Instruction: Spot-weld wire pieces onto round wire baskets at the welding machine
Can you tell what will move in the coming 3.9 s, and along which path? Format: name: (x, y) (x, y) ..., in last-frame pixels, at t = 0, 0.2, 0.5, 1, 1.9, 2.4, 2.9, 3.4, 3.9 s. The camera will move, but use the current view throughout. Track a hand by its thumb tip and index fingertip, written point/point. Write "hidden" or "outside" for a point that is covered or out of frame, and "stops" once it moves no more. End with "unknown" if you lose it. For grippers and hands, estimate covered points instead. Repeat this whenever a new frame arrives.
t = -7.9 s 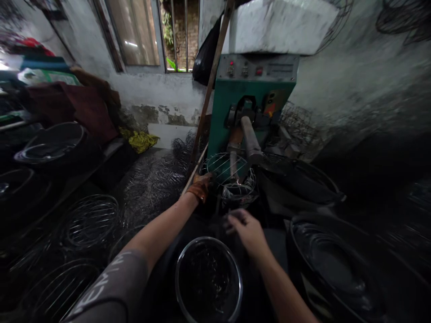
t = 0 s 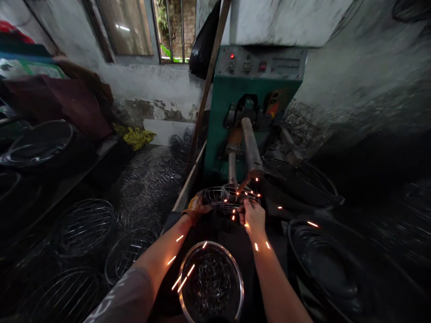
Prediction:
round wire basket: (229, 198) (229, 199) (228, 200) (230, 201) (237, 201) (233, 201) (238, 202) (231, 199) (233, 198)
left hand: (213, 205)/(208, 192) (212, 204)/(206, 190) (212, 206)/(207, 190) (214, 206)/(209, 188) (226, 204)/(221, 184) (217, 206)/(211, 190) (223, 206)/(219, 186) (215, 209)/(210, 188) (214, 206)/(214, 188)

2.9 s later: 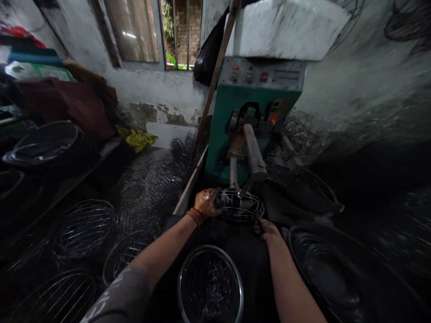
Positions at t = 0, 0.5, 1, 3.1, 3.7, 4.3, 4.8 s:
left hand: (224, 209)/(220, 189) (216, 212)/(211, 191) (215, 209)/(215, 191) (216, 209)/(212, 189) (224, 210)/(221, 187) (229, 211)/(227, 188) (214, 211)/(209, 189)
right hand: (252, 212)/(258, 217) (252, 208)/(251, 211) (255, 205)/(253, 207) unknown

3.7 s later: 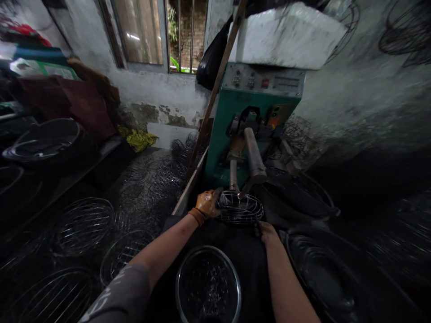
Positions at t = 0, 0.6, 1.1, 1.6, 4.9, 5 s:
left hand: (224, 212)/(221, 189) (229, 213)/(228, 190) (214, 212)/(210, 191) (218, 210)/(218, 190) unknown
right hand: (250, 217)/(258, 223) (251, 218)/(254, 224) (236, 207)/(236, 208) (246, 206)/(246, 209) (231, 205)/(233, 205) (237, 206)/(237, 207)

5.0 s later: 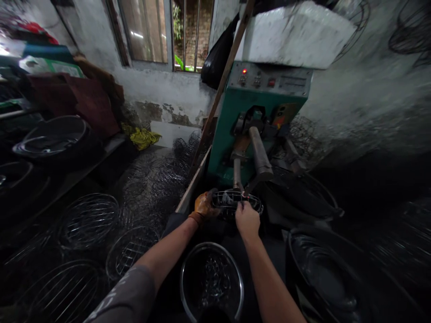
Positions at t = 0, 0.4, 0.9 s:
right hand: (240, 204)/(241, 205) (250, 206)/(250, 207) (255, 207)/(253, 208)

